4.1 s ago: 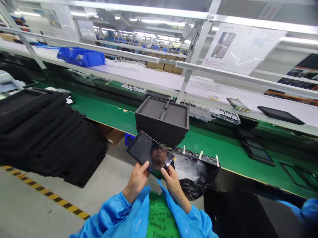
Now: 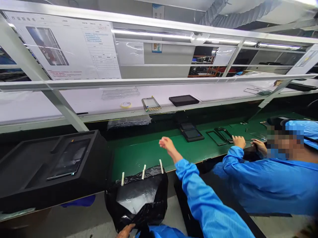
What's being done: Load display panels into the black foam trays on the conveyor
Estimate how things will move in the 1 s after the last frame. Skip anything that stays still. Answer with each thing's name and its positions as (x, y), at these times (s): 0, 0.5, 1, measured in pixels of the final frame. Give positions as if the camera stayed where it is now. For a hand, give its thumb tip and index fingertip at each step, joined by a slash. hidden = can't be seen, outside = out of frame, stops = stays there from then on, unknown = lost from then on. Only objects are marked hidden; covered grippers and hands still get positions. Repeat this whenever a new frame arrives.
right hand: (160, 138)/(162, 139) (159, 106)/(160, 106) unknown

